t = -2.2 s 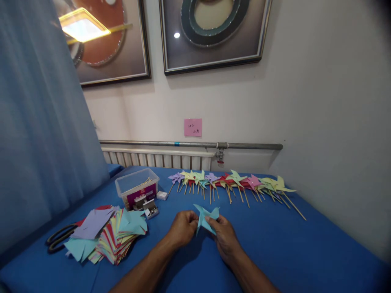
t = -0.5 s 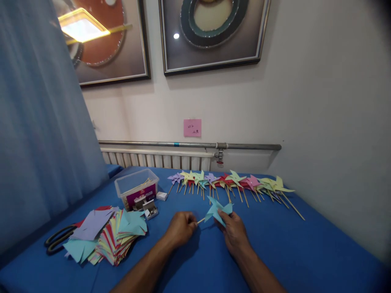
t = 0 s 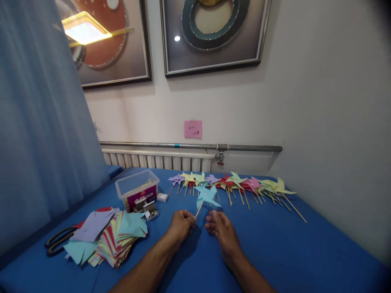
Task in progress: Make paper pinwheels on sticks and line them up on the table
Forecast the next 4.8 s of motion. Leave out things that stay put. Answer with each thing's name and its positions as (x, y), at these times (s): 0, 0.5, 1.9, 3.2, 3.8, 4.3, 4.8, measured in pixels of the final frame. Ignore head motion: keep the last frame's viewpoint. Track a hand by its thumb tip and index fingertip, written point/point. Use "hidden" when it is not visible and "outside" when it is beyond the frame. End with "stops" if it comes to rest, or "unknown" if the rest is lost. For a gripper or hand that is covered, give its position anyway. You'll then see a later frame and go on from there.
light blue pinwheel on a stick: (206, 197) (215, 202) hidden (211, 179) stops
left hand: (199, 217)/(194, 221) (206, 223)/(201, 228) unknown
right hand: (211, 209)/(209, 215) (201, 216)/(205, 228) (205, 217)/(202, 226) (201, 216)/(205, 230) stops

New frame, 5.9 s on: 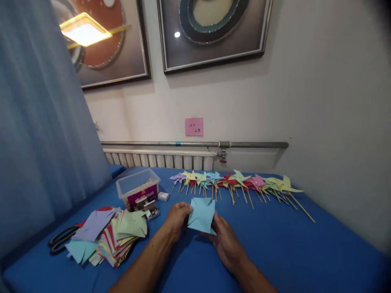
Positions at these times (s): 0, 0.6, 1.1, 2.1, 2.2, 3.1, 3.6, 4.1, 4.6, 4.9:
light blue pinwheel paper sheet: (202, 215) (203, 219) (204, 223) (209, 223) (209, 223) (207, 221) (204, 222) (208, 220) (205, 221) (204, 221)
left hand: (196, 208)/(190, 210) (201, 214)/(194, 216) (201, 215)/(195, 216) (202, 218)/(200, 219) (202, 219)/(201, 221) (201, 215)/(198, 216) (203, 215)/(196, 222) (204, 217)/(199, 222) (205, 218)/(198, 221) (204, 216)/(195, 221)
right hand: (213, 207)/(201, 208) (204, 215)/(201, 216) unknown

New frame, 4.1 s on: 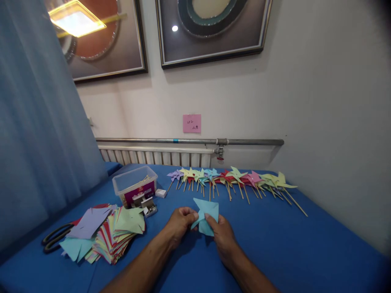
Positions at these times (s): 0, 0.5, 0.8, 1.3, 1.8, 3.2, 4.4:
light blue pinwheel paper sheet: (206, 216) (203, 217) (202, 218) (202, 218) (201, 220) (202, 222) (193, 213)
left hand: (202, 213)/(197, 219) (203, 214)/(196, 218) (202, 212)/(193, 218) (201, 212)/(194, 218) (201, 216)/(192, 219) (202, 217)/(193, 220) (193, 210)/(185, 212)

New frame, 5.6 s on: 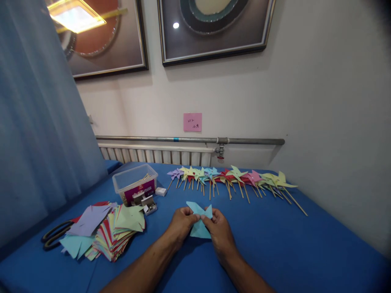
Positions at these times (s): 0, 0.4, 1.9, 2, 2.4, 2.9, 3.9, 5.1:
light blue pinwheel paper sheet: (200, 219) (200, 219) (195, 214) (193, 211) (194, 210) (197, 214) (192, 209) (196, 212)
left hand: (203, 214)/(194, 218) (203, 212)/(193, 218) (196, 210)/(189, 214) (193, 207)/(187, 211) (196, 210)/(191, 214) (200, 213)/(195, 214) (194, 209)/(188, 211) (198, 212)/(192, 213)
right hand: (200, 213)/(204, 209) (201, 214)/(204, 209) (199, 215)/(203, 201) (196, 221)/(203, 198) (197, 217)/(199, 209) (198, 214)/(203, 203) (196, 219)/(195, 223) (202, 214)/(205, 223)

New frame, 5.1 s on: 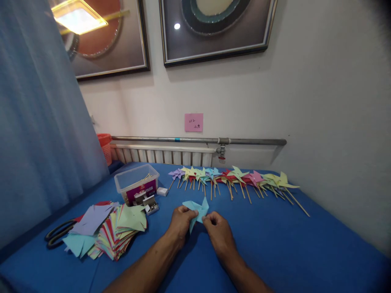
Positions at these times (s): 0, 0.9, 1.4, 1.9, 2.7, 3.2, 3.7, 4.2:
light blue pinwheel paper sheet: (197, 212) (201, 213) (201, 215) stops
left hand: (199, 212)/(194, 213) (201, 211)/(195, 216) (202, 215)/(196, 218) (201, 215)/(196, 218) (202, 217)/(196, 219) (159, 201)/(159, 204) unknown
right hand: (204, 214)/(206, 223) (201, 211)/(199, 209) (200, 213)/(198, 213) (201, 215)/(200, 215) stops

